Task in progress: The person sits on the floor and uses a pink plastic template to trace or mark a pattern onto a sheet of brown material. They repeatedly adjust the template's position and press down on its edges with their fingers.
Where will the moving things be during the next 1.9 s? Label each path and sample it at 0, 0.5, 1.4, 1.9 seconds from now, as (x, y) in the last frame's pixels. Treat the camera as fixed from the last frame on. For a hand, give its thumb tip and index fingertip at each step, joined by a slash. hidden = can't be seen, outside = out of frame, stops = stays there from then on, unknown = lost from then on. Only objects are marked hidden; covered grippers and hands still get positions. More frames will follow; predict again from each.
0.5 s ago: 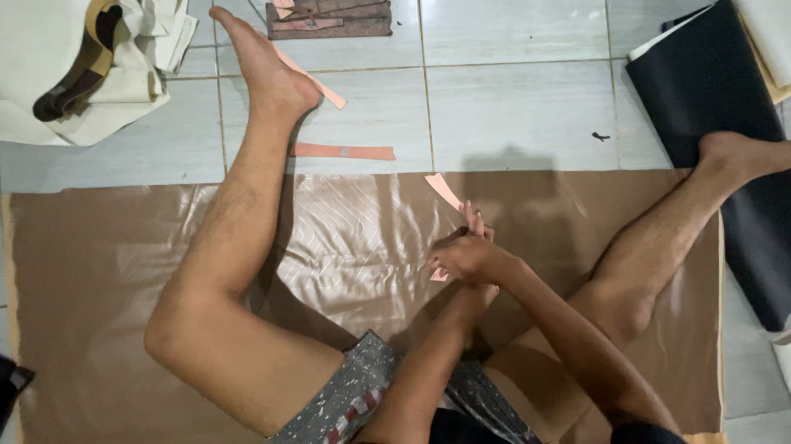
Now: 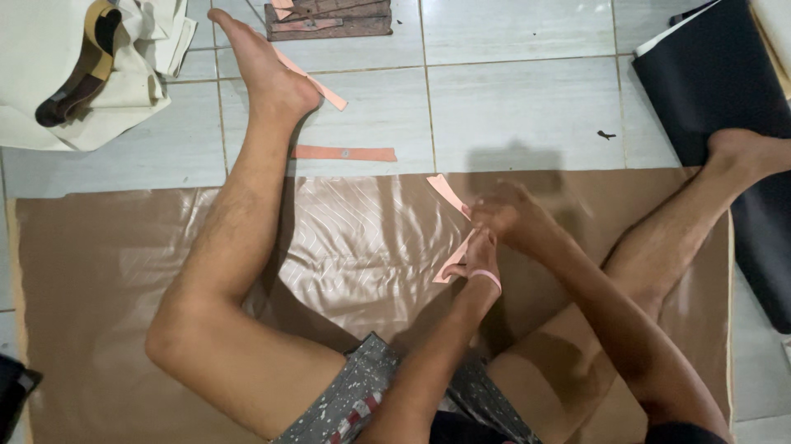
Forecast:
left hand: (436, 271)/(468, 236) (477, 245)/(487, 216) (461, 244)/(476, 214) (451, 275)/(477, 214)
right hand: (487, 229)/(473, 218) (453, 171)/(444, 171) (470, 299)/(462, 282) (496, 284)/(482, 277)

